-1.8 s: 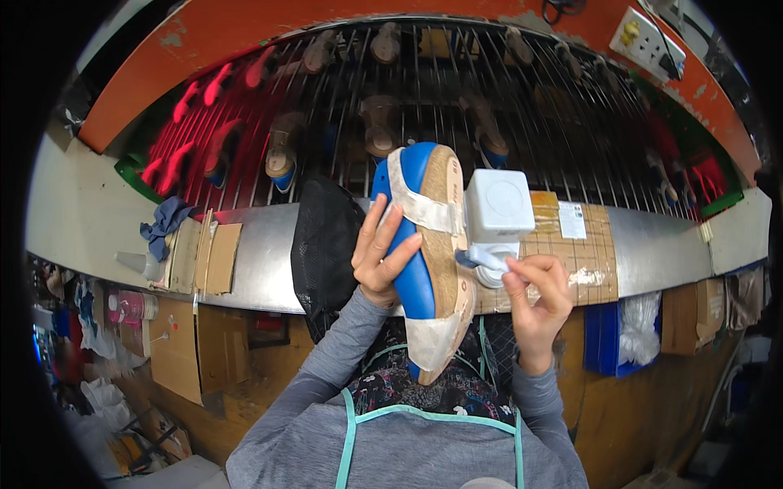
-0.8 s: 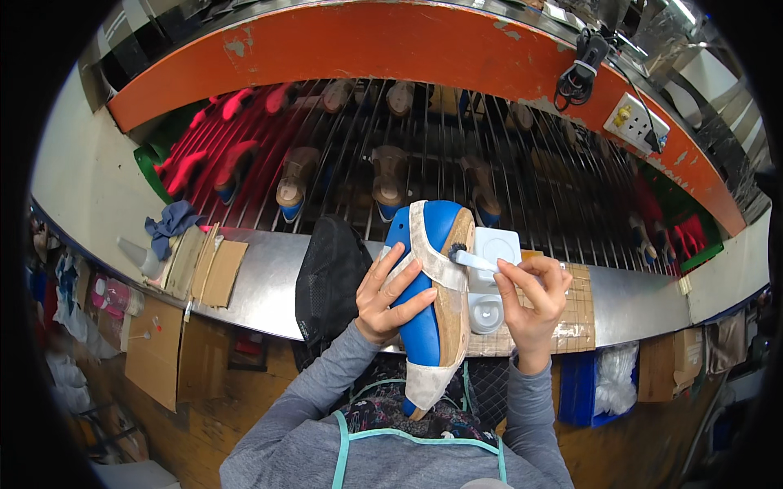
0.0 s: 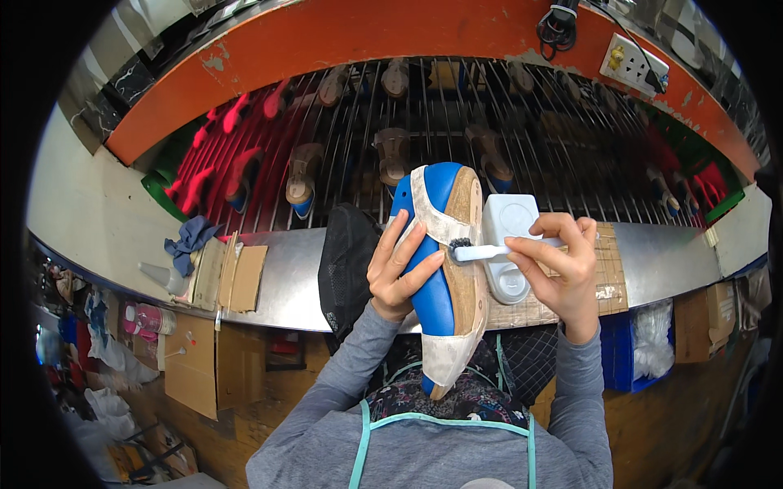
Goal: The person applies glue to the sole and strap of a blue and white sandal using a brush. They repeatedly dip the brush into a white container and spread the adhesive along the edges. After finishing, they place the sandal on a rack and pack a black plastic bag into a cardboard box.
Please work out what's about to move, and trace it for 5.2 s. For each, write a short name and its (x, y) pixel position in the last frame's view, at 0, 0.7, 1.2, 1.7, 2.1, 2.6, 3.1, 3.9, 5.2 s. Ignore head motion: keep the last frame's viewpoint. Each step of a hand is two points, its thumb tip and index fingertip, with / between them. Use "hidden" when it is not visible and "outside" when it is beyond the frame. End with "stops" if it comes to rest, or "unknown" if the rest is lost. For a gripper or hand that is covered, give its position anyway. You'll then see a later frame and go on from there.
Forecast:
blue and white sandal: (445, 276) (434, 271) (429, 269) (423, 267) (426, 270) (428, 271) (417, 267) (408, 257) (407, 240)
white glue brush: (487, 252) (481, 263) (471, 246) (468, 262) (479, 269) (470, 261) (470, 292) (470, 280) (476, 309)
left hand: (445, 266)/(444, 251) (433, 264)/(430, 251) (428, 260)/(427, 248) (419, 254)/(416, 240) (424, 257)/(419, 243) (422, 260)/(423, 250) (416, 254)/(411, 240) (406, 241)/(386, 224) (397, 225)/(379, 196)
right hand: (513, 257)/(513, 241) (500, 276)/(504, 257) (495, 259)/(499, 240) (493, 272)/(494, 257) (500, 279)/(503, 263) (495, 271)/(498, 254) (488, 301)/(490, 287) (482, 295)/(482, 283) (484, 314)/(486, 301)

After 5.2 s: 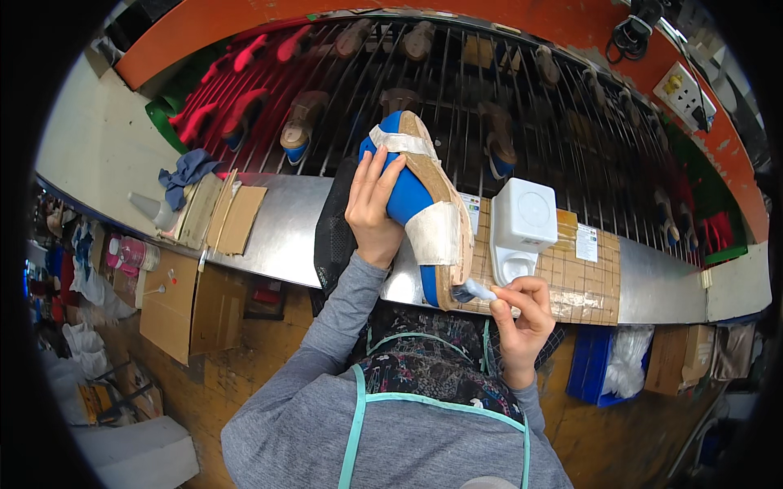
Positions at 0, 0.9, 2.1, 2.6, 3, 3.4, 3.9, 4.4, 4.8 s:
blue and white sandal: (422, 205) (431, 203) (445, 243) (459, 270) (421, 248) (396, 241) (456, 245) (450, 245) (448, 249)
white glue brush: (482, 292) (484, 270) (472, 242) (498, 264) (535, 280) (526, 283) (497, 241) (481, 204) (478, 214)
left hand: (414, 188)/(403, 154) (420, 195)/(411, 156) (442, 315)/(462, 271) (446, 331)/(472, 293) (380, 261)/(418, 213) (345, 203)/(427, 208) (426, 229)/(458, 219) (437, 252)/(452, 221) (430, 246)/(452, 228)
right hand: (488, 299)/(494, 286) (489, 280)/(497, 267) (479, 247)/(483, 233) (512, 263)/(513, 249) (544, 290)/(547, 287) (535, 292)/(538, 290) (509, 256)/(515, 244) (498, 221)/(503, 207) (497, 228)/(504, 212)

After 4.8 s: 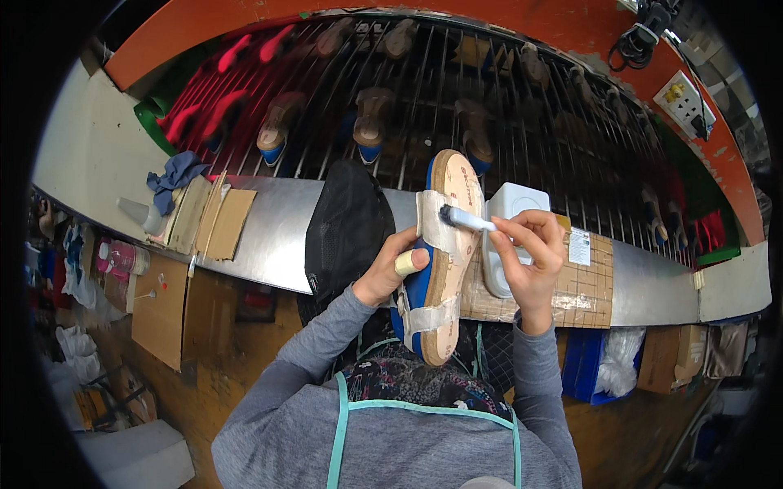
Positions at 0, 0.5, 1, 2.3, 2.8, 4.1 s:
blue and white sandal: (440, 257) (439, 264) (437, 264) (421, 242) (414, 238) (389, 301)
white glue brush: (471, 221) (485, 249) (478, 239) (471, 285) (466, 278) (409, 305)
left hand: (422, 255)/(444, 233) (414, 230)/(450, 227) (421, 241)/(447, 234) (402, 206)/(428, 207) (403, 209)/(419, 204) (392, 256)/(438, 279)
right hand: (490, 235)/(497, 219) (495, 267)/(501, 255) (493, 261)/(502, 247) (487, 293)/(490, 281) (483, 292)/(489, 279) (435, 297)/(430, 279)

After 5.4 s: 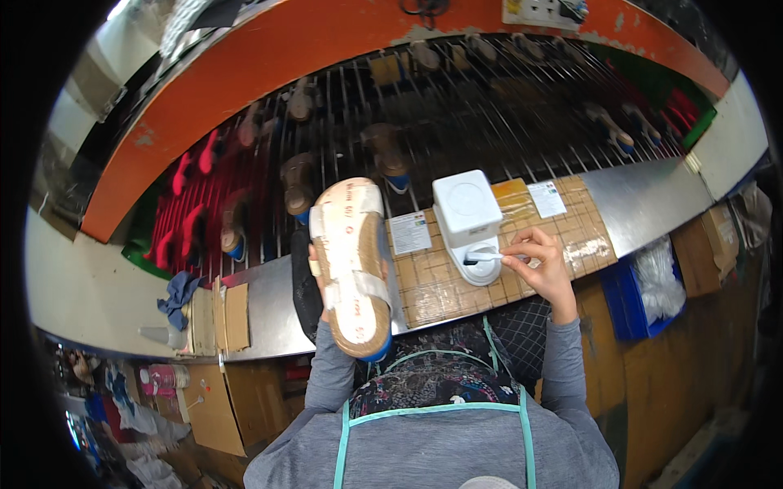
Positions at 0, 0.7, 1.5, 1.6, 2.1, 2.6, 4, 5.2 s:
blue and white sandal: (352, 267) (434, 234) (525, 128) (525, 128) hidden hidden hidden hidden
white glue brush: (489, 256) (513, 258) stops
left hand: (305, 250)/(364, 228) (371, 262)/(393, 213) (307, 335)/(295, 324) (310, 327)/(300, 319) (310, 312)/(311, 307) (315, 319)/(313, 313) (340, 324)/(342, 327) (327, 338)/(324, 329)
right hand: (499, 261)/(500, 255) (478, 272)/(480, 232) (524, 144)/(526, 136) (523, 146)/(526, 137) (558, 147)/(573, 119) (465, 283)/(456, 248) (450, 282)/(442, 250) (458, 289)/(443, 262)

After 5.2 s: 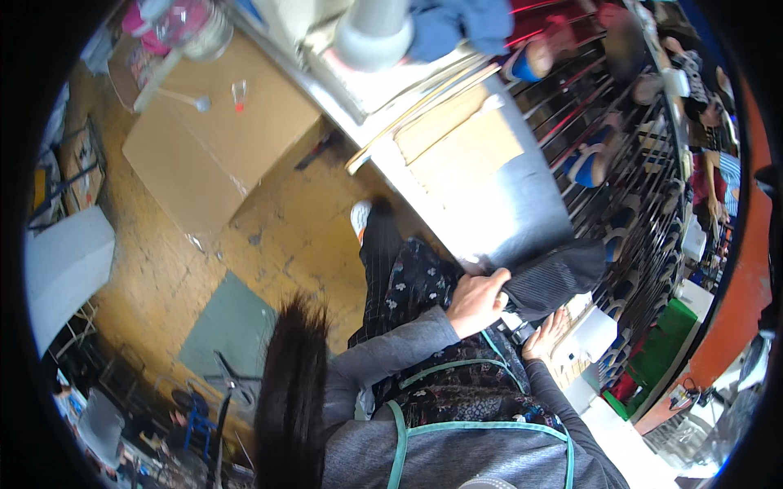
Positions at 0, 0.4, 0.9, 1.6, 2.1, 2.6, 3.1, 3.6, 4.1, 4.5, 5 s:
black fabric bag: (553, 279) (527, 258) (515, 245) (503, 225) (522, 215) (459, 226) stops
cardboard box lid: (218, 141) (218, 141) (218, 141) (218, 141) (218, 141) (211, 134) (201, 100) (231, 96) (235, 87) stops
red plastic bag: hidden hidden hidden hidden hidden hidden (187, 168) (204, 148) (209, 160) (196, 151) (197, 168)
left hand: (500, 296)/(502, 280) (447, 264)/(451, 251) (432, 251)/(433, 238) (429, 251)/(431, 230) (448, 240)/(447, 218) (180, 227)/(185, 232) (233, 171)/(225, 156) (234, 159)/(230, 153) (202, 188)/(199, 189) (213, 163)/(201, 151) (184, 206)/(178, 199)
right hand: (536, 328)/(552, 311) (527, 318)/(542, 299) (528, 317)/(542, 299) (534, 229)/(554, 210) (551, 236)/(574, 211) (425, 161)/(411, 124) (216, 154)/(208, 138) (244, 168)/(240, 160) (244, 156)/(241, 152) stops

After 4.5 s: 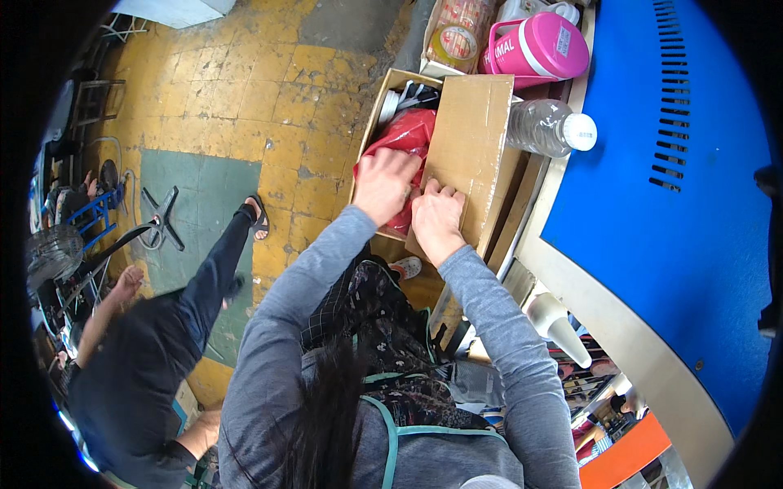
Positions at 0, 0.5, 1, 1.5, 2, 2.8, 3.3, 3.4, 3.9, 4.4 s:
cardboard box lid: (471, 156) (471, 157) (468, 158) (468, 158) (464, 168) (473, 171) (481, 185) stops
red plastic bag: (401, 147) (393, 166) (393, 163) (391, 171) (398, 162) (401, 173) (473, 258) stops
black plastic bag: hidden hidden hidden hidden hidden hidden (386, 203) (379, 214) (443, 272) (495, 240)
left hand: (403, 179)/(408, 160) (352, 169)/(356, 161) (363, 213)/(384, 185) (380, 246)/(380, 244) (379, 142)/(377, 137) (392, 140)/(383, 142) (368, 208)/(367, 189) (354, 226)/(357, 205) (363, 280)/(375, 208) (462, 235)/(459, 209)
right hand: (420, 204)/(422, 198) (424, 204)/(426, 201) (423, 196)/(421, 188) (424, 203)/(419, 194) (410, 240)/(407, 239) (420, 219)/(423, 200) (449, 227)/(449, 206) (463, 234)/(459, 213) (480, 353)/(515, 286) (529, 234)/(503, 225)

